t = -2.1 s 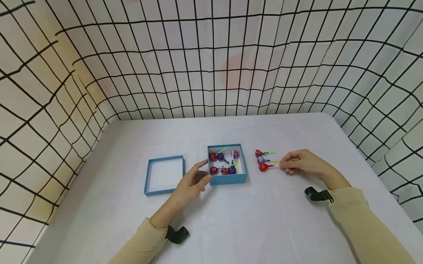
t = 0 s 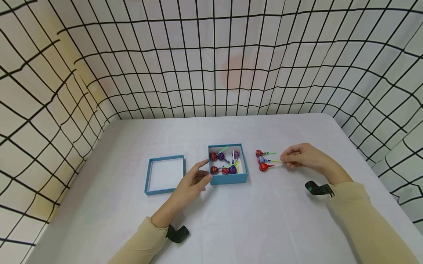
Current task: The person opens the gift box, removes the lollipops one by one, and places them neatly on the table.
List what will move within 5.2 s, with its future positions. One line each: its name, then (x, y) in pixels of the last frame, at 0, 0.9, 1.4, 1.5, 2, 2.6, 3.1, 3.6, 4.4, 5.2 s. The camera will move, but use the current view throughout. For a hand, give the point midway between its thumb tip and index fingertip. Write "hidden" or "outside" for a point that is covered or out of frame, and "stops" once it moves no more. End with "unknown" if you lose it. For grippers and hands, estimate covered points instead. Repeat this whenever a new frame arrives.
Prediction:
dark purple lollipop with white stick: (233, 169) (233, 169) (233, 169) (233, 169) (233, 169) (233, 169) (233, 169) (233, 168) (232, 158) (231, 152)
right hand: (284, 158) (255, 149) (241, 150) (239, 150) (236, 151) (235, 152) (236, 153) (237, 153) (242, 146) (247, 143)

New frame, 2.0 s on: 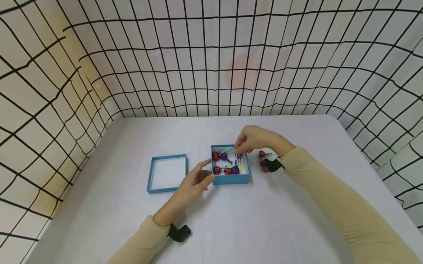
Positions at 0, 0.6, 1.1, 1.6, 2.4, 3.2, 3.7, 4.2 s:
dark purple lollipop with white stick: (235, 169) (235, 169) (235, 169) (235, 168) (234, 159) (234, 152) (237, 150) (245, 151)
right hand: (239, 151) (237, 152) (238, 153) (240, 153) (245, 147) (250, 144) (255, 144) (266, 145)

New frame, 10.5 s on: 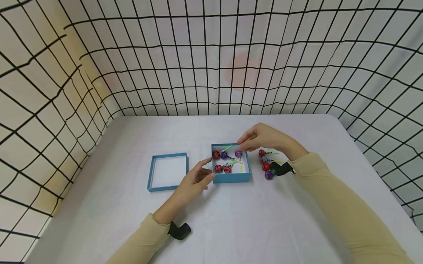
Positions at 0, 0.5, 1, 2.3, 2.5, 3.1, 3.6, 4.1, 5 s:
right hand: (242, 145) (237, 147) (235, 148) (234, 149) (234, 150) (232, 151) (231, 152) (231, 153) (241, 149)

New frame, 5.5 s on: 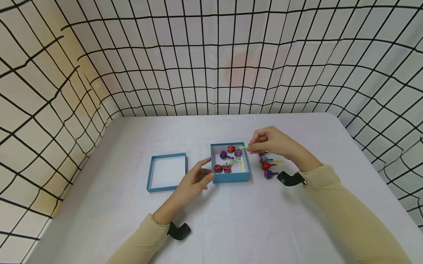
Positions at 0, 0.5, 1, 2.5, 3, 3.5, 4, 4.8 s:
dark red lollipop with green stick: (232, 149) (247, 150) (258, 159) (269, 182) stops
right hand: (252, 148) (268, 150) (281, 159) (292, 180) (292, 180) (291, 180) (292, 179) (292, 170)

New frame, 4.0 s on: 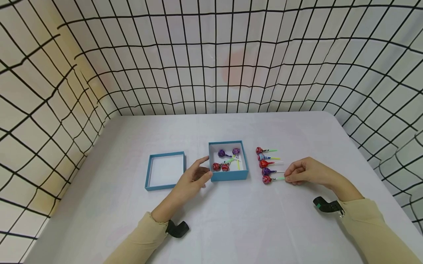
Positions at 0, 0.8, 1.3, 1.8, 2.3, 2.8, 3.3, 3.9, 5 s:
right hand: (289, 177) (289, 168) (267, 155) (244, 150) (235, 151) (234, 153) (231, 157) (230, 161) (230, 163)

